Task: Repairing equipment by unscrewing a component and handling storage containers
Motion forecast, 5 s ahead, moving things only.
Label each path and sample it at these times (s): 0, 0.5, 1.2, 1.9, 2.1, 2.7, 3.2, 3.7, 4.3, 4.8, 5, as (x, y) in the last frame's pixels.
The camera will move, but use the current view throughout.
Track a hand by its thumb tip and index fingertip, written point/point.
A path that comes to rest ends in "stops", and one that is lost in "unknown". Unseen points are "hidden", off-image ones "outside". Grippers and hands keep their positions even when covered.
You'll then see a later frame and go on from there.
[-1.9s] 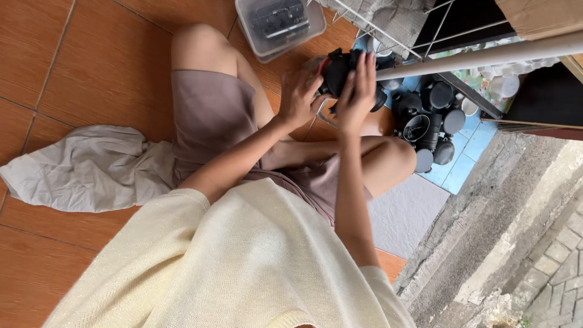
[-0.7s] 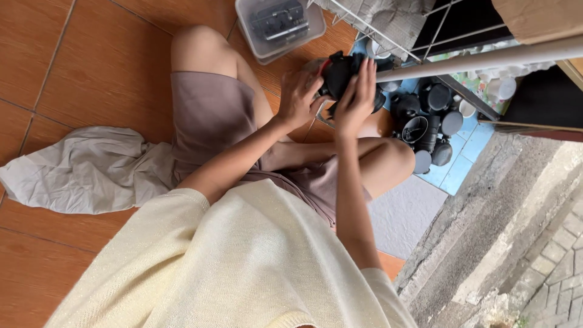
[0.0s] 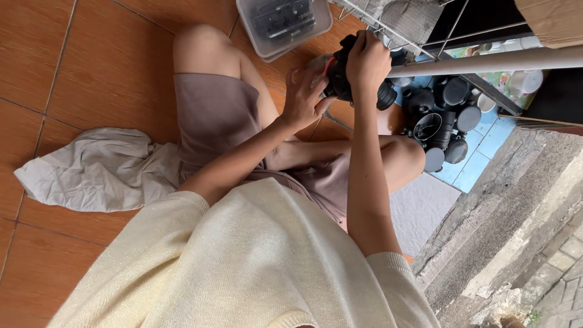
right hand: (364, 35)/(360, 41) (332, 86)/(346, 63) (356, 37)/(351, 45) (338, 98)/(356, 79) (355, 69)/(369, 50) (365, 48)/(371, 39) (333, 84)/(350, 56) (352, 30)/(350, 35) (330, 101)/(339, 80) (342, 37)/(339, 45) (342, 35)/(339, 47)

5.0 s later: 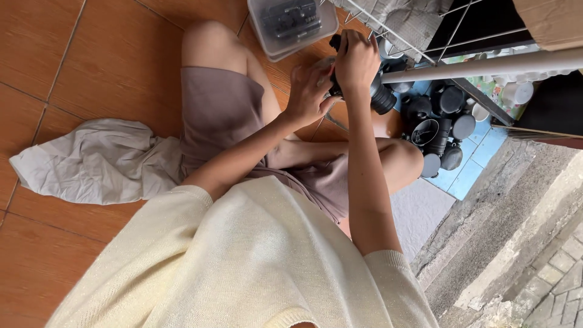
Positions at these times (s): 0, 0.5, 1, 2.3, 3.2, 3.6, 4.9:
left hand: (340, 95)/(338, 76) (332, 94)/(335, 64) (328, 94)/(337, 76) (345, 100)/(335, 83) (335, 101)/(332, 86) (334, 100)/(332, 86) (337, 92)/(332, 83)
right hand: (348, 35)/(345, 47) (342, 105)/(339, 86) (338, 57)/(334, 51) (360, 67)/(357, 57) (351, 82)/(349, 62) (350, 81)/(349, 61) (332, 85)/(336, 65)

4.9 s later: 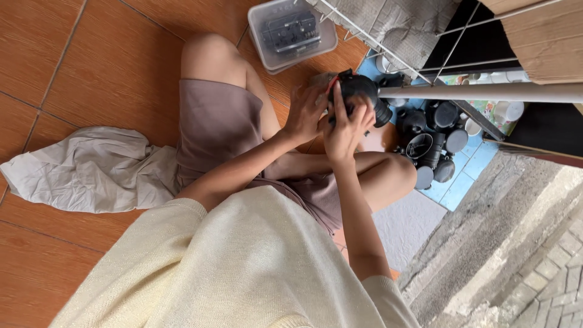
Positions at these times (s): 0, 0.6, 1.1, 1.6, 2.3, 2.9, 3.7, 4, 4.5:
left hand: (335, 109)/(330, 100) (339, 112)/(331, 100) (331, 109)/(333, 87) (329, 115)/(333, 90) (333, 111)/(331, 99) (339, 112)/(333, 97) (332, 111)/(336, 91) (338, 111)/(333, 93) (333, 109)/(336, 84)
right hand: (331, 103)/(335, 85) (371, 61)/(365, 65) (331, 117)/(347, 91) (356, 67)/(351, 65) (352, 98)/(364, 74) (377, 63)/(373, 56) (370, 67)/(368, 61) (373, 49)/(368, 52) (346, 117)/(357, 96)

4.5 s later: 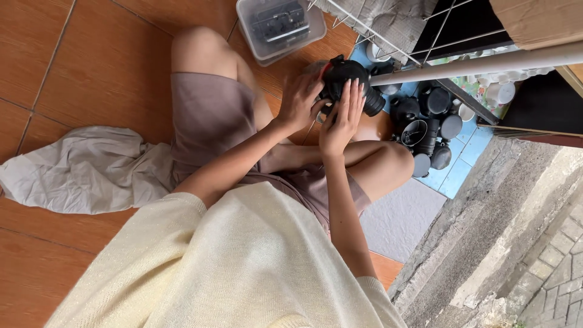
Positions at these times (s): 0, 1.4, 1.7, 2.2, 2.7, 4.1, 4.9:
left hand: (325, 99)/(327, 72) (328, 101)/(323, 90) (327, 102)/(324, 85) (328, 99)/(324, 81) (323, 101)/(324, 74) (329, 100)/(325, 83) (320, 94)/(323, 83)
right hand: (337, 105)/(348, 82) (332, 84)/(330, 62) (344, 47)/(340, 49) (359, 82)/(362, 62) (324, 72)/(329, 49) (353, 59)/(359, 42) (322, 102)/(343, 81)

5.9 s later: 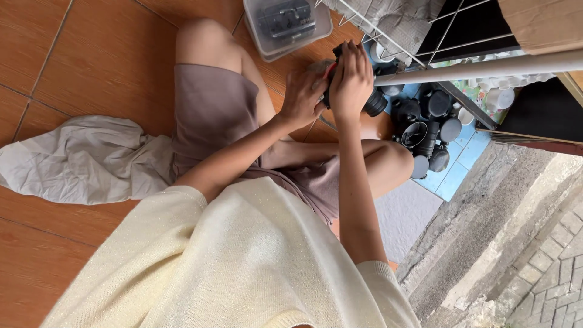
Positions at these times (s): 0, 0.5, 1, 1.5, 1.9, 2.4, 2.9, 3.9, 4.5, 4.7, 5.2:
left hand: (325, 97)/(327, 83) (325, 93)/(327, 76) (333, 93)/(330, 75) (336, 94)/(328, 82) (336, 94)/(330, 82) (335, 94)/(330, 77) (324, 93)/(330, 75) (336, 96)/(329, 83) (327, 92)/(329, 75) (330, 94)/(332, 71) (339, 93)/(330, 81)
right hand: (345, 56)/(345, 43) (328, 79)/(335, 54) (353, 45)/(346, 44) (365, 76)/(372, 56) (355, 83)/(369, 59) (365, 43)/(361, 41) (331, 98)/(351, 75) (377, 46)/(370, 38) (333, 85)/(338, 58) (335, 63)/(333, 41) (364, 40)/(359, 39)

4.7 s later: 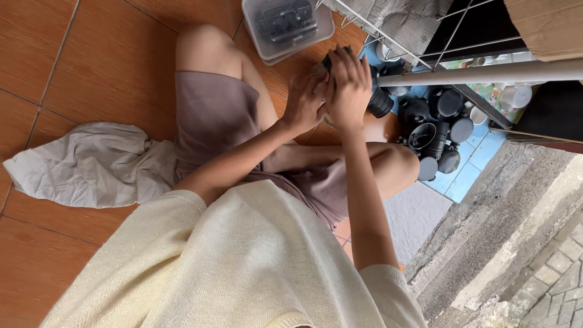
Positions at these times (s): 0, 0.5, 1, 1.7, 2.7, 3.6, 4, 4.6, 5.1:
left hand: (330, 102)/(331, 79) (339, 101)/(329, 89) (332, 100)/(331, 77) (332, 103)/(331, 83) (333, 104)/(328, 94) (336, 101)/(330, 87) (334, 102)/(328, 92) (337, 102)/(328, 92) (330, 104)/(329, 82)
right hand: (333, 72)/(331, 50) (363, 47)/(359, 46) (360, 94)/(372, 77) (344, 60)/(344, 43) (337, 99)/(337, 80) (384, 52)/(380, 51) (344, 108)/(359, 89) (368, 46)/(364, 55) (325, 84)/(320, 69)

